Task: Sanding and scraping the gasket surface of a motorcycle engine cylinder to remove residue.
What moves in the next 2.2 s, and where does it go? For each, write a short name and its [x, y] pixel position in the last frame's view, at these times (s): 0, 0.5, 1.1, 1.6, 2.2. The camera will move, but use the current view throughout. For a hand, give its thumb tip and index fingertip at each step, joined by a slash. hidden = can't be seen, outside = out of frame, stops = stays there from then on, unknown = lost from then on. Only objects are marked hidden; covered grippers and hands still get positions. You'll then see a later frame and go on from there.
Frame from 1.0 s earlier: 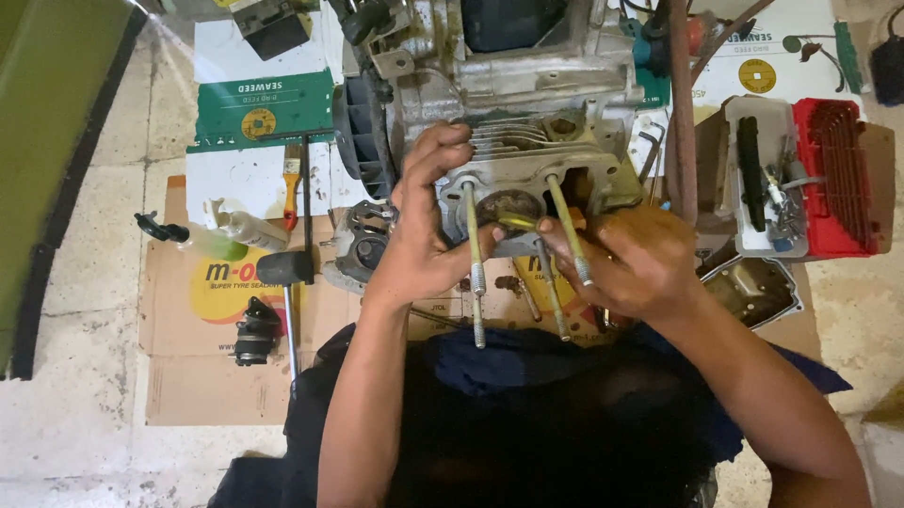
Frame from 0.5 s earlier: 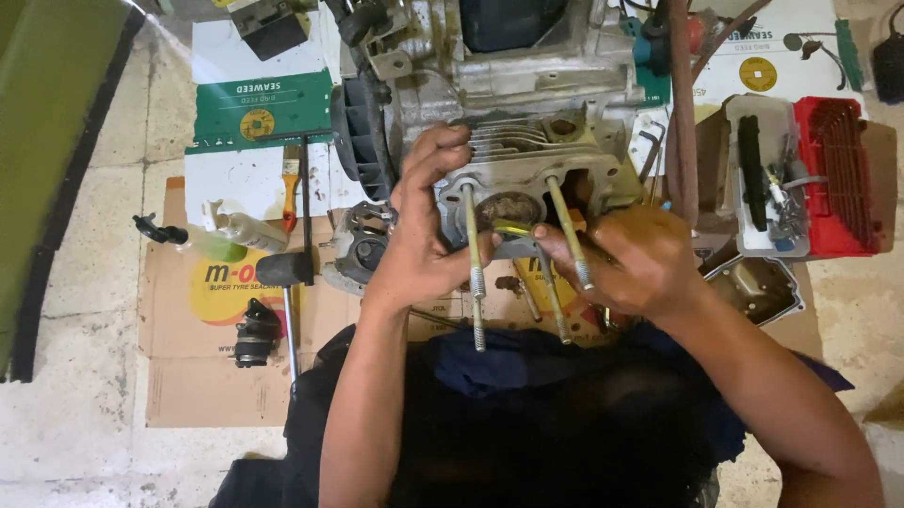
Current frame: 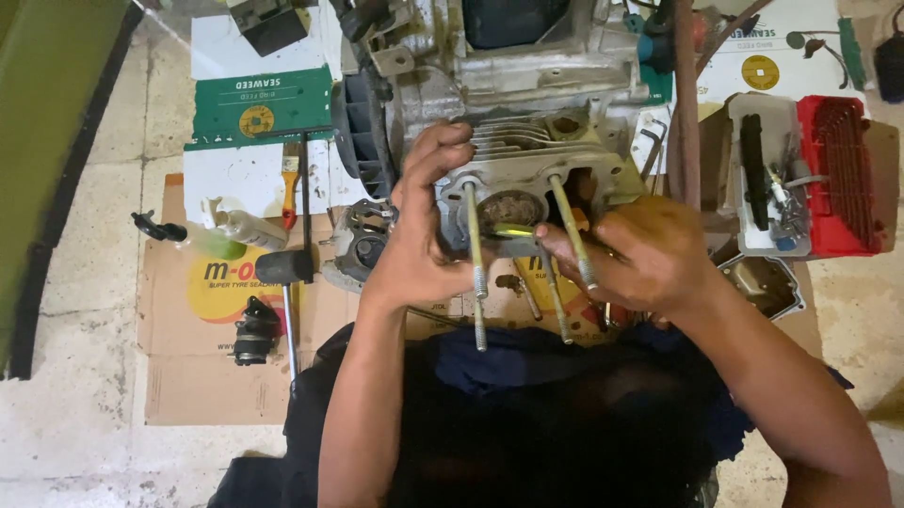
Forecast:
yellow metal scraper tool: [544, 236] [550, 240] [637, 317] [537, 296] [658, 285]
left hand: [506, 250]/[468, 148] [463, 236]/[469, 146] [438, 238]/[466, 155] [473, 265]/[459, 166] [517, 255]/[461, 172]
right hand: [568, 235]/[556, 232] [566, 234]/[583, 237] [631, 335]/[639, 320] [540, 325]/[550, 292] [665, 304]/[668, 272]

